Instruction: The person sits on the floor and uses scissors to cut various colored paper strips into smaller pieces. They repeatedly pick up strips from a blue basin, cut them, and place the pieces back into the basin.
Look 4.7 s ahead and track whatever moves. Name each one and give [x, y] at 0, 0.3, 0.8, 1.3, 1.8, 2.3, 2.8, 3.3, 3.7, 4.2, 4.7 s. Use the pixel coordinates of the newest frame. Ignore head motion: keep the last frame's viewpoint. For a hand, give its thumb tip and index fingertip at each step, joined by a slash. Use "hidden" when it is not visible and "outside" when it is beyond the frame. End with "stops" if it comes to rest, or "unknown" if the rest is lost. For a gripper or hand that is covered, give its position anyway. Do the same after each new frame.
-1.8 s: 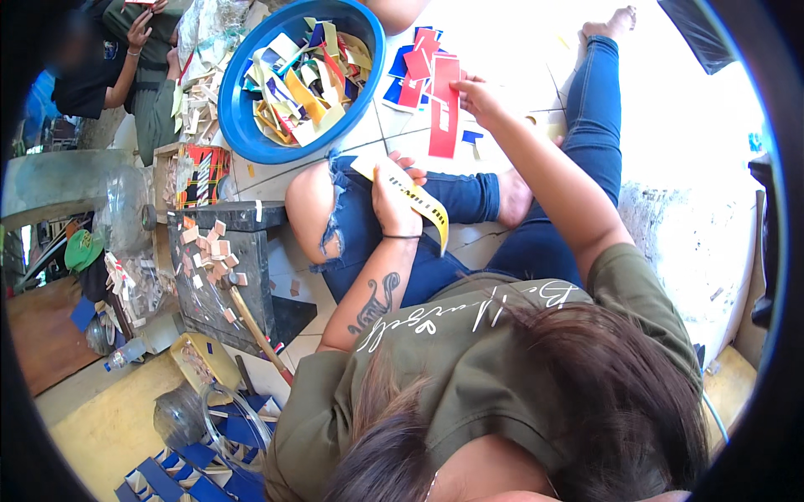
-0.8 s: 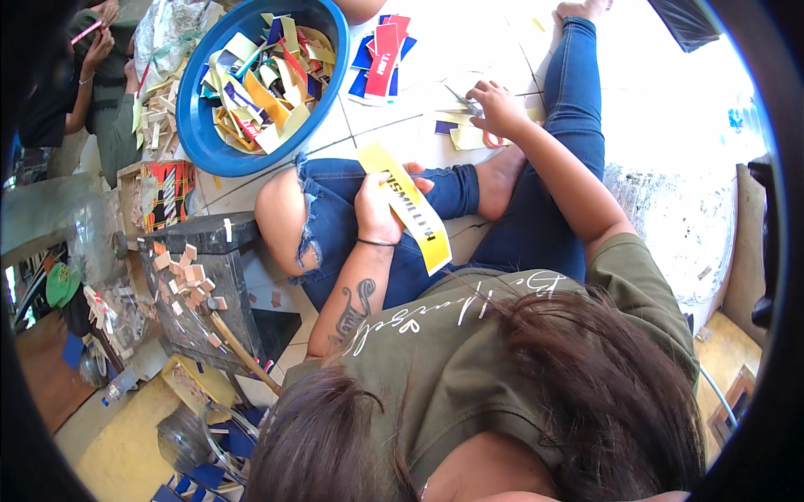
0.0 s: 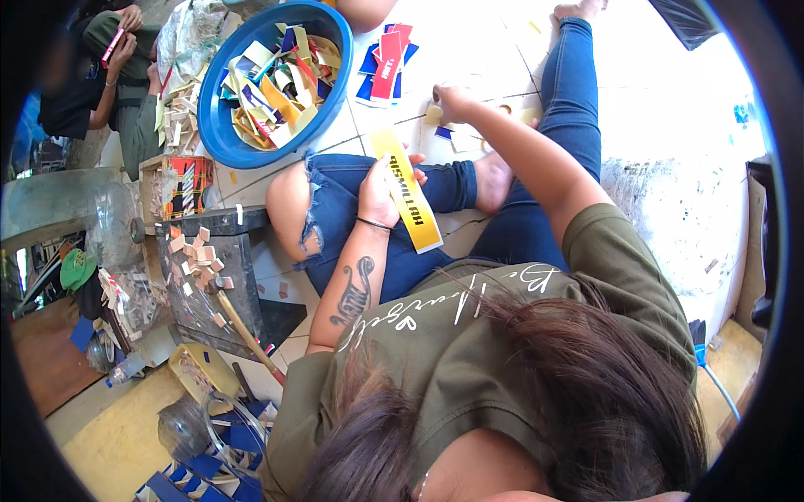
yellow lettered sticker strip: [406, 188] [408, 188] [404, 179] [328, 180] [331, 188] [359, 173] [355, 171] [362, 173] [393, 156] [372, 163] [360, 159]
plain red strip: hidden hidden [420, 138] [348, 138] [362, 153] [389, 141] [382, 140] [389, 141] [449, 155] stops
pink-handled scissors: [478, 118] [479, 120] [479, 120] [481, 121] [484, 113] [480, 125] [495, 120] [495, 120] [495, 120] [495, 120] [489, 107]
plain yellow strip: hidden hidden hidden hidden hidden hidden hidden [491, 44] [471, 81] [414, 131] [395, 124]
left hand: [386, 154]/[405, 146] [389, 151]/[410, 146] [423, 157]/[418, 147] [339, 156]/[333, 144] [345, 170]/[342, 157] [374, 156]/[374, 148] [367, 156]/[368, 147] [375, 158]/[376, 153] [407, 141]/[404, 148] [395, 148]/[392, 143] [379, 139]/[377, 139]
right hand: [442, 122]/[438, 103] [463, 98]/[462, 84] [454, 183]/[442, 165] [499, 136]/[504, 111] [511, 123]/[507, 111] [481, 140]/[484, 115] [487, 80]/[497, 57] [494, 44]/[502, 40] [496, 57]/[486, 51] [499, 96]/[500, 90] [513, 114]/[514, 108]

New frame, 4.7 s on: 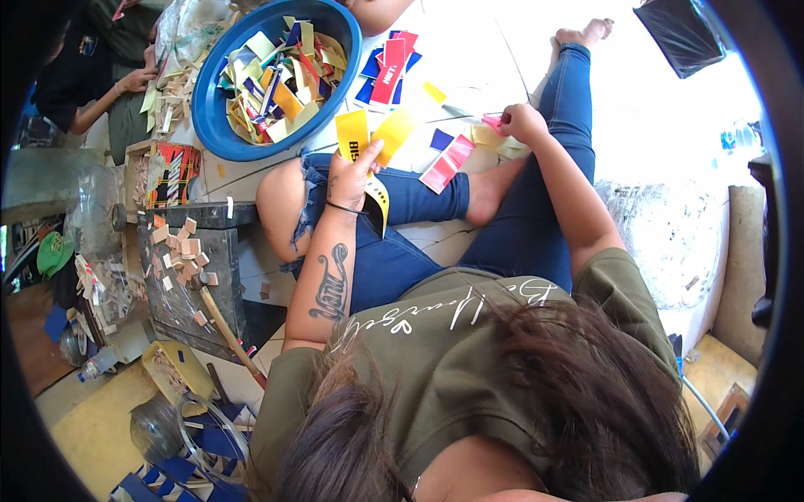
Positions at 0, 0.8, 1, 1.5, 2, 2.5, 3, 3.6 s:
yellow lettered sticker strip: [358, 161] [363, 160] [360, 160] [367, 165] [368, 164] [372, 170] [357, 163] [361, 162]
pink-handled scissors: [485, 120] [469, 180] [467, 180] [454, 158] [453, 156] [454, 155] [475, 126] [481, 115]
plain yellow strip: [397, 129] [393, 141] [397, 132] [409, 136] [409, 138] [418, 146] [386, 131] [373, 127]
left hand: [380, 143]/[378, 142] [383, 144]/[381, 140] [381, 143]/[378, 139] [389, 148]/[386, 143] [391, 149]/[387, 144] [400, 155]/[398, 151] [372, 140]/[370, 138] [367, 138]/[369, 140]
right hand: [507, 130]/[508, 124] [476, 197]/[482, 206] [475, 198]/[476, 207] [459, 184]/[459, 187] [457, 187]/[463, 185] [454, 187]/[466, 186] [485, 135]/[497, 120] [417, 133]/[422, 118]

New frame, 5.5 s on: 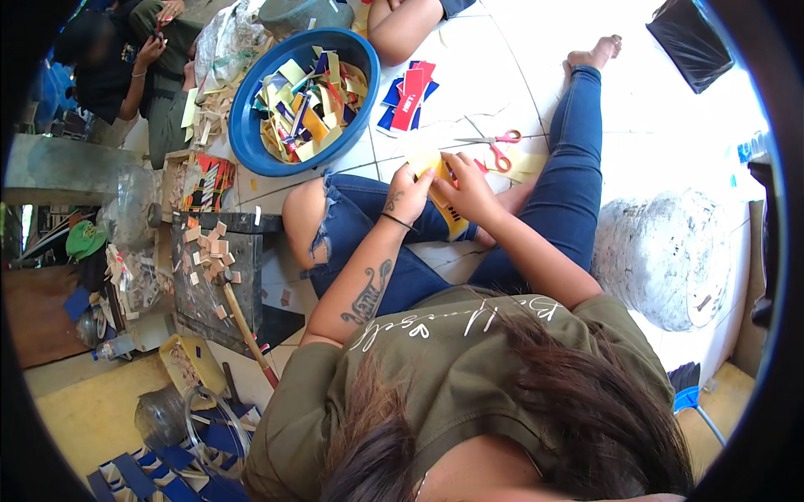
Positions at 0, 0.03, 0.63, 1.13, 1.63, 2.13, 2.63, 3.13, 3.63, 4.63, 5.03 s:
yellow lettered sticker strip: [440, 198] [436, 191] [423, 110] [428, 104] [404, 97] stops
plain yellow strip: [426, 166] [427, 166] [426, 88] [431, 82] [417, 74] stops
long red strip: hidden hidden [316, 91] [316, 91] [316, 91] [316, 91] [317, 75] [318, 61] [319, 49] [270, 139] [265, 146]
plain orange strip: [314, 125] [314, 125] [314, 125] [314, 125] [314, 125] [314, 125] [322, 109] [331, 93] [349, 91] [354, 90] [345, 92]
left hand: [429, 163]/[434, 158] [429, 164]/[434, 158] [390, 132]/[387, 129] [447, 163]/[444, 155] [459, 175]/[453, 166] [465, 179]/[470, 174] [477, 180]/[475, 177] [477, 174]/[474, 167] [474, 173]/[472, 166] [290, 135]/[292, 125] [285, 137]/[285, 124]
right hand: [438, 175]/[444, 150] [437, 175]/[442, 152] [427, 97]/[430, 96] [436, 90]/[451, 86] [340, 99]/[345, 96] [321, 124]/[335, 112] [302, 108]/[281, 105] [335, 74]/[331, 65] [342, 47]/[347, 44] [350, 90]/[369, 79] [344, 86]/[355, 81]

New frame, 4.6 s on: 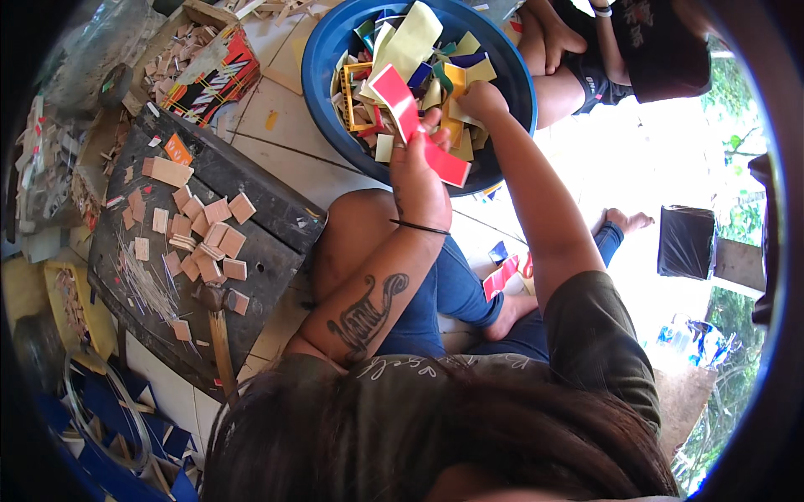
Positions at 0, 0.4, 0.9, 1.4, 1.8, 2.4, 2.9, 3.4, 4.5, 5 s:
long red strip: [416, 128] [403, 133] [422, 72] [334, 82] [382, 74] [425, 74] [550, 175] hidden [530, 303] [530, 303]
plain orange strip: [452, 100] [450, 99] [429, 139] [386, 130] [411, 132] [435, 126] [499, 223] [473, 203] [547, 297] [547, 297]
blue lettered sticker strip: hidden hidden hidden [471, 111] [507, 89] [467, 251] [627, 264] [610, 288] [608, 311] [507, 290]
short dark blue sticker piece: hidden hidden hidden hidden [569, 64] [446, 317] [719, 317] [688, 313] [676, 325] [644, 290]
left hand: [416, 127]/[414, 109] [404, 123]/[407, 102] [435, 111]/[435, 105] [389, 107]/[399, 99] [431, 107]/[440, 108] [476, 132]/[458, 128] [497, 198]/[504, 208] [470, 190]/[468, 193] [556, 244]/[555, 216] [521, 275]/[524, 267]
right hand: [450, 98]/[470, 101] [457, 95]/[464, 95] [449, 123]/[445, 123] [484, 73]/[488, 66] [546, 102]/[553, 105] [475, 293]/[475, 291] [698, 312]/[707, 301] [666, 307]/[666, 304] [654, 322]/[655, 315] [629, 286]/[631, 276]

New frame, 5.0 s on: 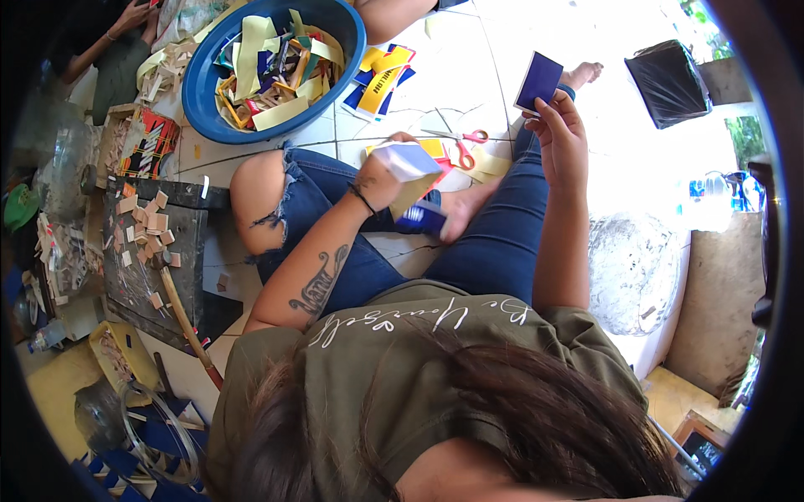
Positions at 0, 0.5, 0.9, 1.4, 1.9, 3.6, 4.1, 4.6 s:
pink-handled scissors: [460, 139] [460, 139] [460, 139] [460, 139] [459, 140] [472, 147] [484, 142] [478, 142]
blue lettered sticker strip: [412, 178] [359, 130] [387, 174] [386, 188] [360, 173] [448, 191] [454, 177] [451, 177]
short dark blue sticker piece: [539, 84] [441, 166] stops
left hand: [418, 157]/[418, 149] [333, 107]/[400, 122] [336, 115]/[368, 97] [373, 161]/[379, 150] [320, 148]/[324, 141] [362, 177]/[375, 191] unknown
right hand: [540, 101]/[538, 92] [454, 165]/[460, 150] [392, 177]/[386, 167] [412, 191]/[408, 186] [469, 147]/[478, 141] [444, 182]/[450, 150] [456, 166]/[465, 141] [452, 165]/[462, 141]

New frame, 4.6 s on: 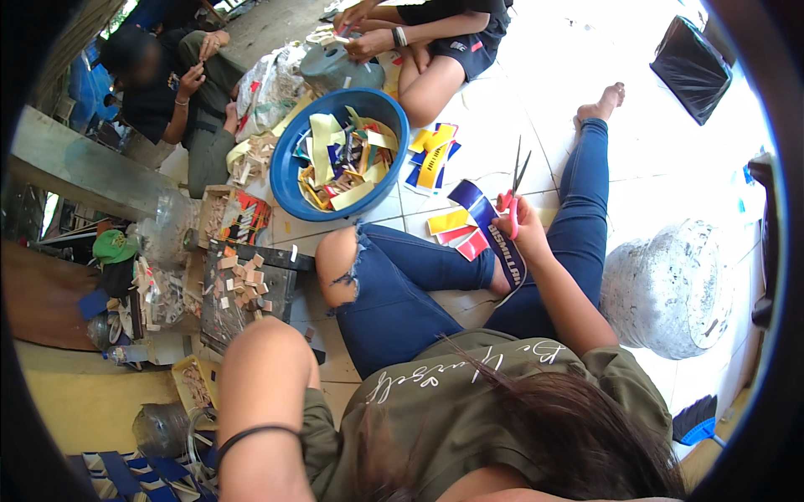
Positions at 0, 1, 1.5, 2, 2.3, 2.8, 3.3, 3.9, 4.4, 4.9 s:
pink-handled scissors: [513, 197] [503, 162] [459, 190] [509, 260] [471, 288] [465, 281] [464, 279] [464, 281] [464, 282] [464, 289]
blue lettered sticker strip: [495, 233] [495, 207] [463, 239] [423, 194] [434, 193] [451, 215] [447, 215] [451, 221] [452, 226] [460, 256]
right hand: [494, 223]/[500, 199] [483, 197]/[485, 167] [470, 226]/[456, 195] [509, 297]/[499, 280] [481, 333]/[473, 316] [472, 329]/[478, 316] [469, 327]/[477, 314] unknown

